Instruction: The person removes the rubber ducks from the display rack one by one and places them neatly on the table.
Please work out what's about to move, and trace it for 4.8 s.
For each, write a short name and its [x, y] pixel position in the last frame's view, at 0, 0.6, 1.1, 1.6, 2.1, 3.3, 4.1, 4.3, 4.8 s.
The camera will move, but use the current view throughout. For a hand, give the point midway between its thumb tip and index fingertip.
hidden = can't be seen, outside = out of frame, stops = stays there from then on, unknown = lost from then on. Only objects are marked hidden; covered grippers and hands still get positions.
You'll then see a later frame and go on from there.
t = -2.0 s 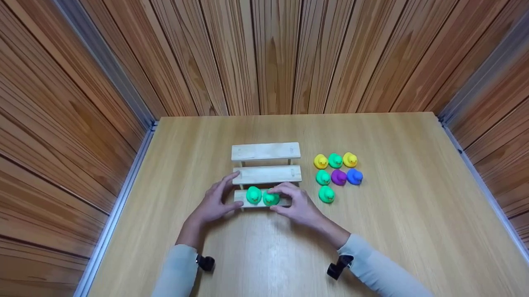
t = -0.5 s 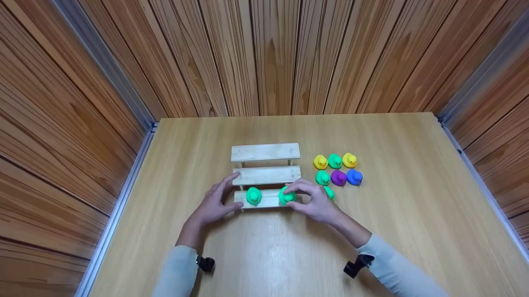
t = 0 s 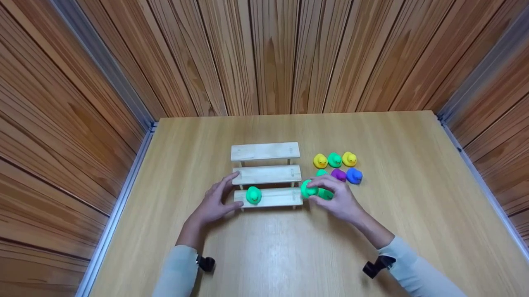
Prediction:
green rubber duck: [308, 189] [333, 185] [341, 186] [344, 191] stops
right hand: [312, 194] [337, 189] [346, 189] [348, 195] [347, 196] [347, 183] [300, 190] [290, 192] [270, 195]

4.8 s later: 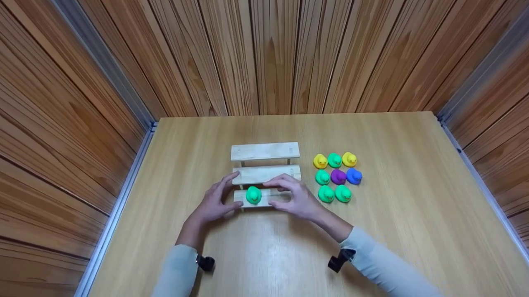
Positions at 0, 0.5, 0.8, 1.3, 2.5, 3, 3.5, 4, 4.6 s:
green rubber duck: [254, 195] [254, 195] [254, 195] [254, 196] [259, 195] [275, 189] [300, 179] [323, 177] [346, 177]
right hand: [270, 195] [262, 197] [258, 197] [254, 199] [261, 199] [278, 193] [304, 183] [327, 183] [350, 181]

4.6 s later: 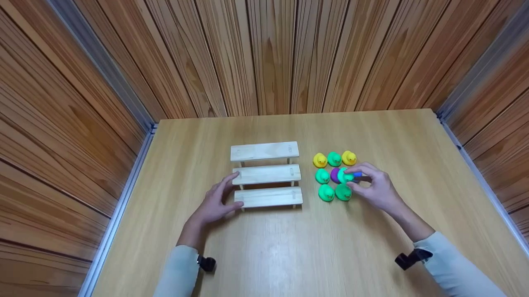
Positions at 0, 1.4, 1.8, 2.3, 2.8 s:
green rubber duck: [345, 176] [359, 191] stops
right hand: [349, 180] [363, 193] [363, 193] [364, 188] [365, 173]

